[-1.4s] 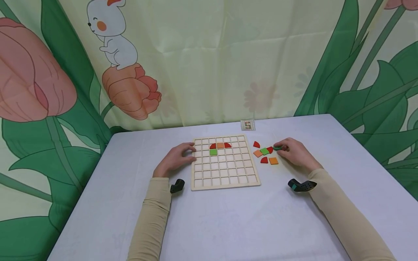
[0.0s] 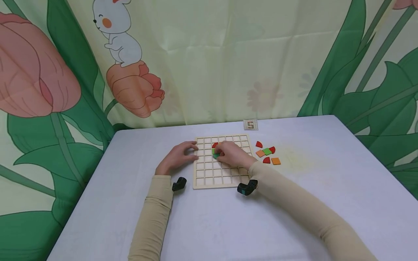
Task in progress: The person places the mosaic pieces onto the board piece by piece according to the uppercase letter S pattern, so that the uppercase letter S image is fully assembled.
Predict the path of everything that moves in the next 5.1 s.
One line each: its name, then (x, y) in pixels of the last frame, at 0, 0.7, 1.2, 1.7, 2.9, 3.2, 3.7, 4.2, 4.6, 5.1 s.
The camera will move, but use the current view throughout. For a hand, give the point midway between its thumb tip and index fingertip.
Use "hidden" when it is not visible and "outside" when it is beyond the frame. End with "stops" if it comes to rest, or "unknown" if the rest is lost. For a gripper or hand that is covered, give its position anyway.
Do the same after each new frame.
right hand: (218, 157) (217, 158) (218, 158) (218, 158) (219, 157) (236, 147) (277, 145) (281, 157) (280, 162) (280, 161)

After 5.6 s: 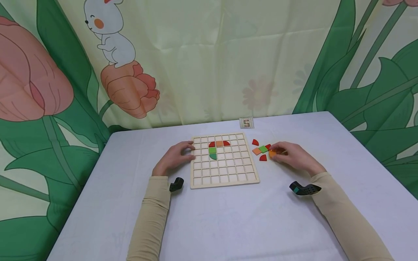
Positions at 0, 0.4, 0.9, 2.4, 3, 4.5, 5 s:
yellow-orange square tile: (272, 154) (262, 148) (243, 142) (220, 156) stops
right hand: (274, 154) (264, 149) (245, 142) (222, 157) (222, 156) (273, 141) (273, 146)

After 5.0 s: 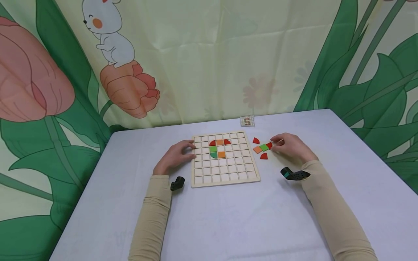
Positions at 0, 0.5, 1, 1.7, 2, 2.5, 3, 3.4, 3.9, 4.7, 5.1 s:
red quarter-circle tile: (270, 145) (271, 145) (271, 145) (248, 147) (237, 151) (230, 154) stops
right hand: (274, 145) (274, 145) (273, 146) (249, 150) (238, 153) (231, 154) (230, 155) (230, 154) (238, 149) (272, 147) (268, 148)

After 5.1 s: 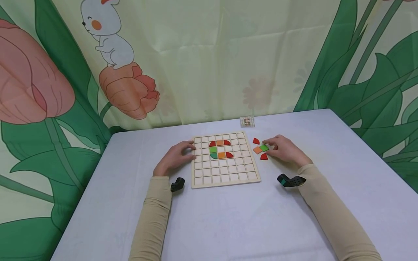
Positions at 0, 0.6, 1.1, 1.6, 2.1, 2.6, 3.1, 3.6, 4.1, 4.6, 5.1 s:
green square tile: (265, 147) (267, 147) (267, 147) (259, 146) (239, 156) (232, 161) stops
right hand: (268, 148) (269, 148) (268, 147) (261, 147) (241, 158) (233, 162) (233, 162) (233, 162) (233, 163) (241, 155) (270, 144)

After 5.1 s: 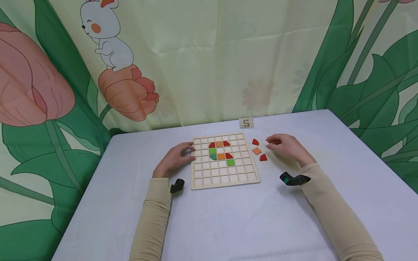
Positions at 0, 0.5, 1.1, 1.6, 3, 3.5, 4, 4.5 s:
red quarter-circle tile: (255, 142) (255, 142) (255, 142) (255, 142) (254, 142) (251, 142) (234, 165) (232, 170)
right hand: (268, 144) (267, 148) (264, 147) (263, 148) (257, 144) (252, 144) (236, 169) (233, 173)

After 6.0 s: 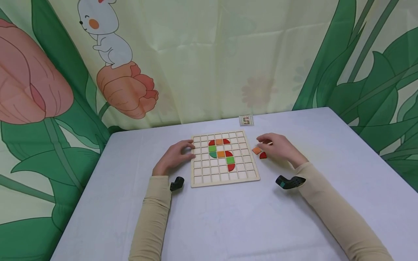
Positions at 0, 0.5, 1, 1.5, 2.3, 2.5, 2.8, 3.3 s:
salmon-orange square tile: (257, 150) (257, 150) (257, 150) (256, 151) (252, 148) (242, 154) (228, 166) (223, 168)
right hand: (260, 143) (272, 143) (263, 147) (258, 150) (253, 148) (243, 154) (229, 167) (225, 170)

